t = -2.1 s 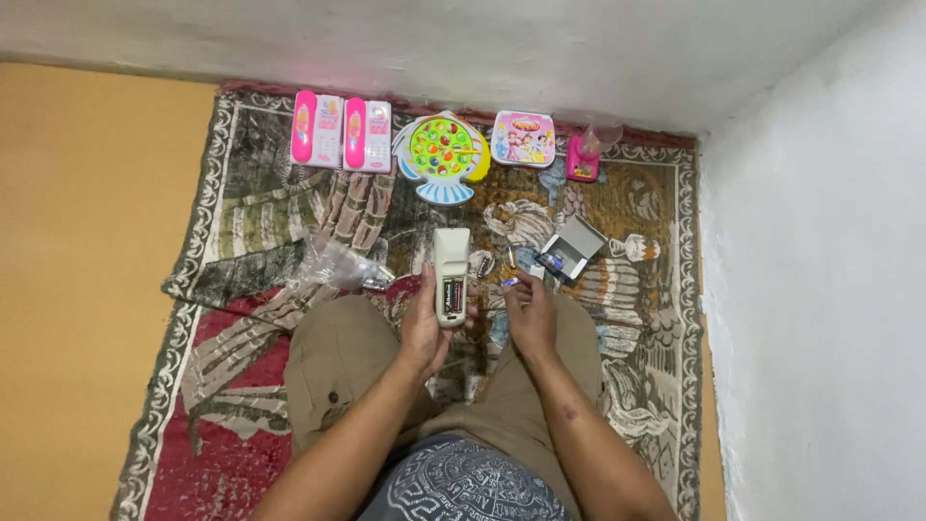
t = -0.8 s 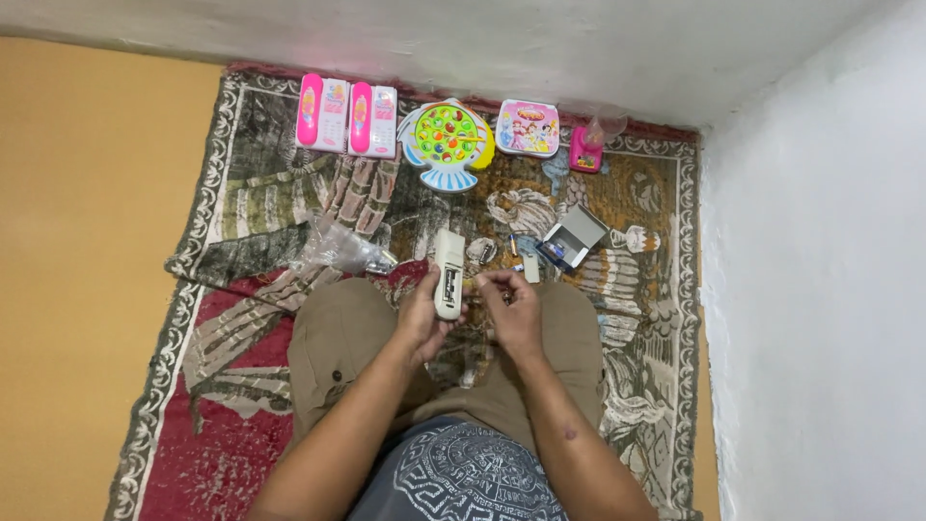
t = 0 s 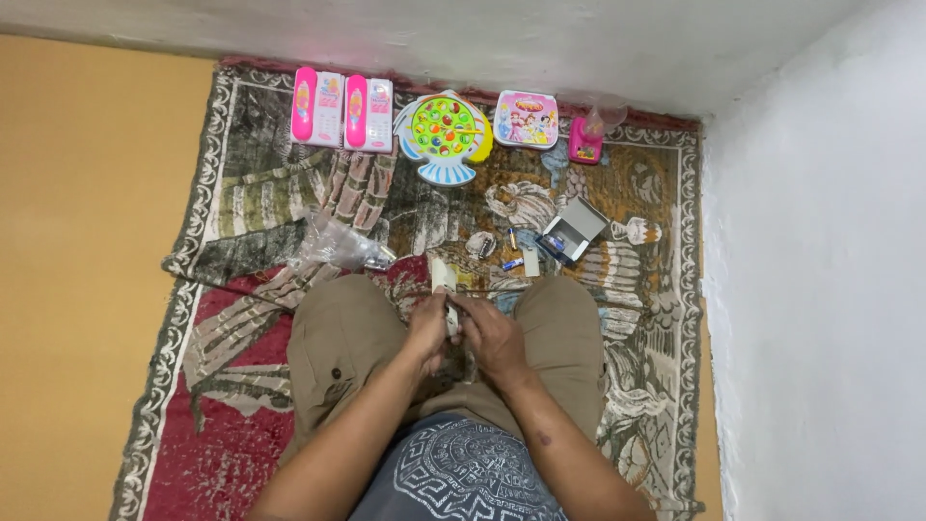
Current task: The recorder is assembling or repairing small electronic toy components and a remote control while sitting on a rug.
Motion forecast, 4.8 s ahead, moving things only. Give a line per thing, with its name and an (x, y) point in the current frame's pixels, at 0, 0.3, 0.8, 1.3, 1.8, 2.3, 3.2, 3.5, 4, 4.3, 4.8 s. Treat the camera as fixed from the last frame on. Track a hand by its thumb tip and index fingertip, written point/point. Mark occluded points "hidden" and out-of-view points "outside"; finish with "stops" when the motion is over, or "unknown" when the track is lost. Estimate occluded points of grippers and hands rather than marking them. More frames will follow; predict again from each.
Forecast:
white remote control: (446, 294) (458, 294) (461, 285) (451, 276) (427, 265) (439, 247) (438, 258) stops
yellow wire with small bulb: (512, 239) (512, 239) (512, 239) (512, 239) (512, 239) (512, 239) (515, 257) (517, 263) (530, 299) (540, 294) (538, 297)
black battery: hidden hidden (497, 299) (501, 264) stops
black battery: hidden hidden (502, 295) (506, 261) stops
left hand: (439, 289)/(457, 301) (452, 298)/(457, 300) (444, 282)/(469, 286) (433, 275)/(459, 276) (440, 277)/(419, 272) (450, 256)/(426, 241) (498, 232)/(497, 235) (508, 254)/(510, 255) (498, 280)/(492, 271) (480, 266)/(469, 256) (513, 279)/(502, 270)
right hand: (462, 317)/(456, 298) (466, 313)/(471, 300) (497, 281)/(496, 282) (507, 268)/(501, 271) (547, 314)/(559, 295) (538, 309)/(547, 300) (538, 301)/(545, 296) (546, 291)/(552, 295) (558, 287)/(564, 294) stops

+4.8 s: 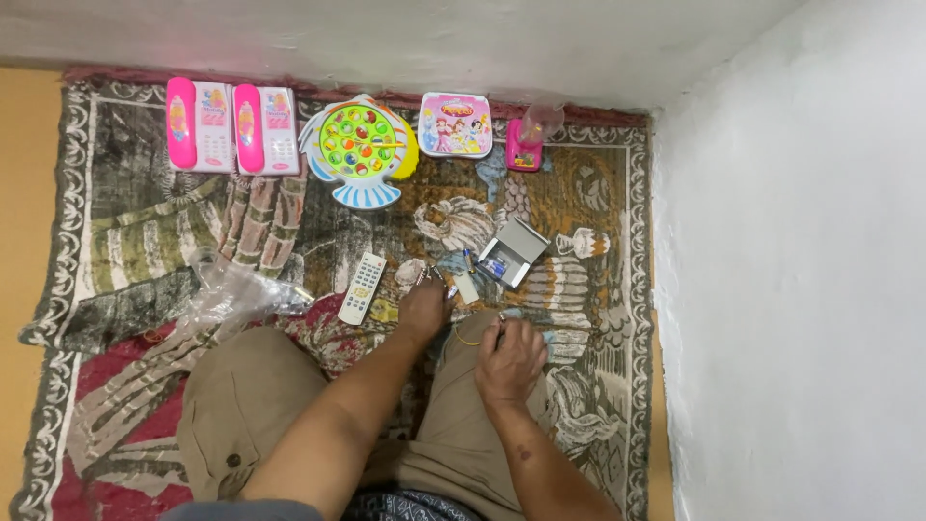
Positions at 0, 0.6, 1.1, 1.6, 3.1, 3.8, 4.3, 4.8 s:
blue and white battery: (450, 292) (400, 348) (375, 363) (324, 393) (312, 419) (305, 433) (300, 406) (313, 408)
yellow wire with small bulb: (472, 340) (469, 341) (470, 359) (399, 431) (369, 474) (363, 501) (358, 520) (401, 449)
left hand: (452, 303)/(439, 293) (403, 351)/(404, 348) (375, 377)/(387, 362) (354, 387)/(361, 382) (340, 413)/(346, 400) (349, 460)/(355, 433) (354, 437)/(352, 404) (343, 416)/(359, 393)
right hand: (494, 324)/(500, 328) (495, 327)/(503, 333) (497, 353)/(492, 353) (459, 408)/(440, 404) (407, 443)/(406, 427) (379, 439)/(367, 430) (375, 429)/(378, 399) (403, 404)/(401, 376)

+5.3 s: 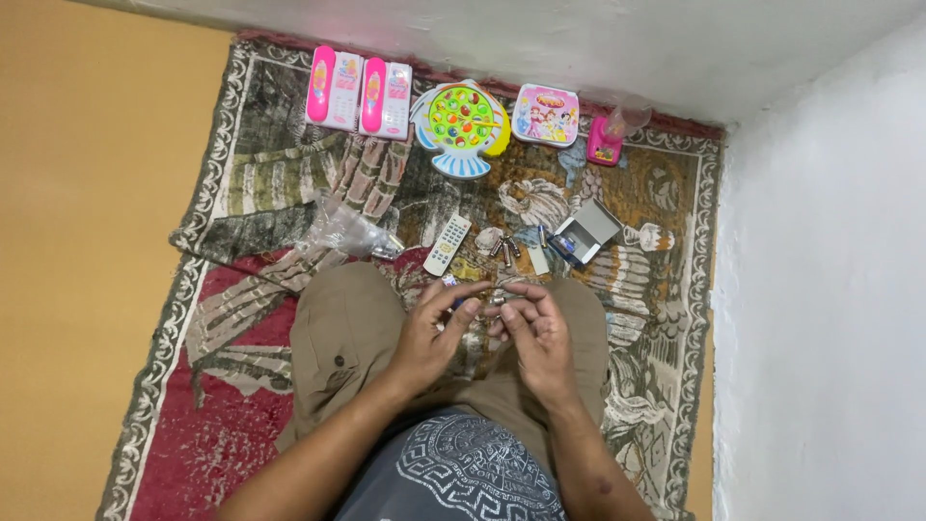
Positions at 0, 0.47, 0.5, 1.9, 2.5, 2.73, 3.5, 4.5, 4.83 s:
blue and white battery: (453, 292) (466, 294) stops
yellow wire with small bulb: (495, 307) (507, 390) (496, 301) (484, 375) (484, 375) (484, 376) (484, 385) (486, 388) (489, 377)
left hand: (476, 305)/(485, 284) (495, 308)/(492, 294) (495, 307)/(490, 294) (487, 298)/(490, 288) (491, 300)/(493, 286) (492, 301)/(495, 285) (496, 302)/(501, 287) (494, 305)/(498, 290) (489, 306)/(488, 277)
right hand: (508, 311)/(507, 288) (500, 312)/(506, 289) (500, 311)/(506, 291) (504, 293)/(507, 279) (505, 297)/(509, 286) (506, 295)/(505, 293) (518, 298)/(502, 301) (533, 297)/(504, 303) (501, 299)/(501, 279)

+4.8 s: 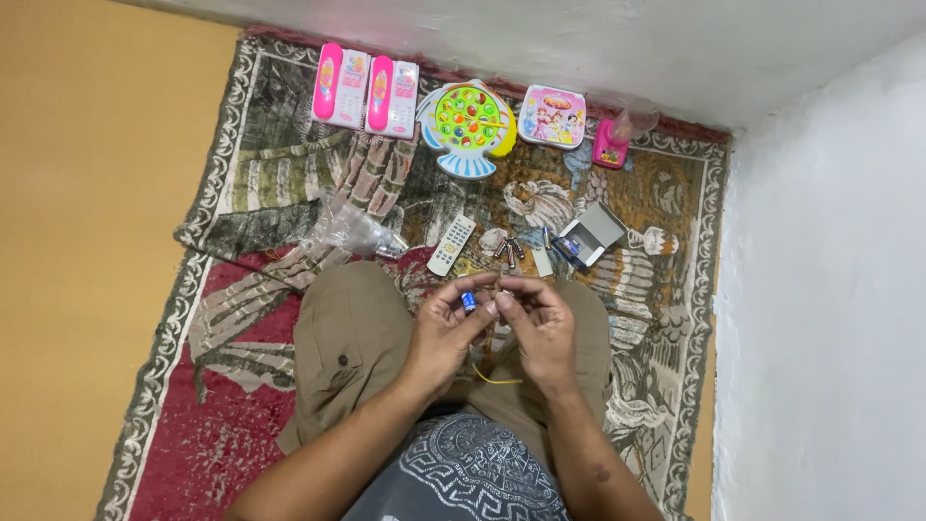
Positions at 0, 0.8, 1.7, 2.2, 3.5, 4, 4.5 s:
blue and white battery: (467, 300) (455, 298) (464, 296) (464, 295) (553, 364) stops
yellow wire with small bulb: (492, 381) (492, 298) (510, 356) (509, 359) (564, 319) (558, 330) (559, 328)
left hand: (492, 309)/(492, 279) (488, 318)/(472, 273) (449, 282)/(486, 276) (466, 296)/(485, 278) (541, 396)/(583, 379) stops
right hand: (505, 302)/(505, 282) (519, 293)/(510, 282) (580, 300)/(537, 283) (574, 300)/(534, 282) (575, 321)/(570, 296) (571, 334)/(560, 310) (574, 331)/(562, 310)

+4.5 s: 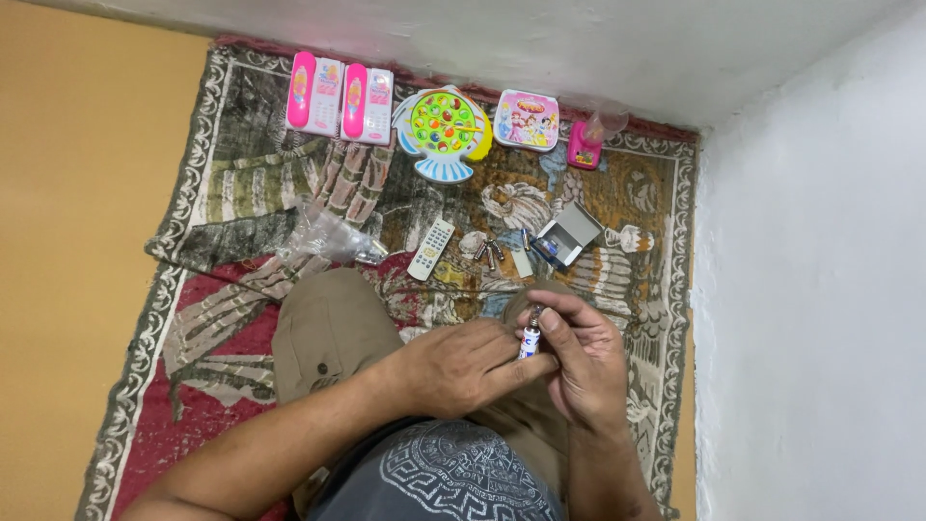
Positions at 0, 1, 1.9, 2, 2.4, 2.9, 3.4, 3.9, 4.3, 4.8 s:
white remote control: (430, 249) (430, 249) (430, 249) (430, 249) (437, 240) (424, 228) (454, 179) (459, 250) (450, 256) (449, 256)
blue and white battery: (530, 342) (528, 339) (492, 335) (510, 317) (536, 303) (528, 296) (527, 292) (520, 280) (511, 285) (505, 294)
yellow wire with small bulb: (535, 314) (536, 306) (501, 372) (527, 323) (521, 321) (513, 319) (510, 322) (537, 311) (492, 327) (529, 327)
left hand: (516, 378)/(556, 358) (514, 379)/(554, 358) (482, 358)/(490, 348) (494, 343)/(499, 328) (438, 278)/(420, 252) (431, 249)/(418, 236) (423, 193)/(463, 186) (437, 261)/(483, 255) (433, 272)/(467, 256) (444, 297)/(468, 260)
right hand: (550, 318)/(539, 298) (547, 315)/(537, 299) (494, 339)/(488, 330) (509, 323)/(504, 316) (527, 303)/(536, 294) (522, 300)/(529, 286) (520, 295)/(527, 282) (521, 290)/(529, 278) (516, 301)/(522, 292) (513, 311)/(520, 294)

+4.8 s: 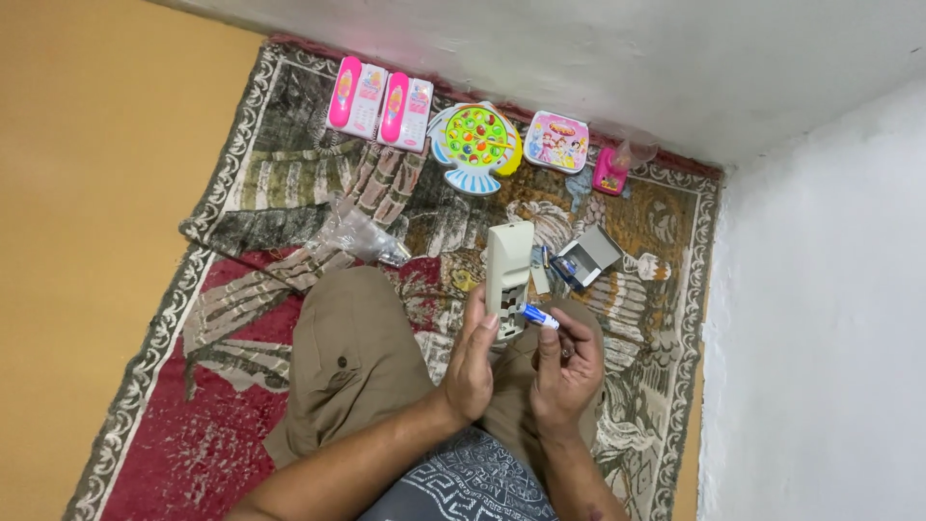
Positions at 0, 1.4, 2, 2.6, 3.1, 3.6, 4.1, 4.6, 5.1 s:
white remote control: (508, 279) (542, 274) (518, 279) (531, 281) (458, 285) (456, 251) (465, 245) stops
blue and white battery: (540, 317) (539, 286) (509, 288) (521, 296) (457, 289) (456, 255) stops
yellow wire with small bulb: (561, 352) hidden (523, 356) (545, 360) (560, 363) (553, 353) stops
black battery: (513, 276) (513, 276) (513, 276) (513, 276) (513, 276) (513, 276) (513, 276) (514, 278) (552, 272)
left hand: (490, 316)/(512, 283) (515, 281)/(532, 276) (501, 284)/(514, 284) (520, 296)/(515, 269) (458, 291)/(447, 288) (456, 262)/(444, 254) (489, 286)/(488, 272) (500, 290)/(508, 280) (548, 279)/(549, 266)
right hand: (548, 335)/(554, 319) (533, 312)/(540, 299) (532, 302)/(530, 292) (549, 291)/(531, 293) (571, 330)/(576, 333) (564, 317)/(568, 328) stops

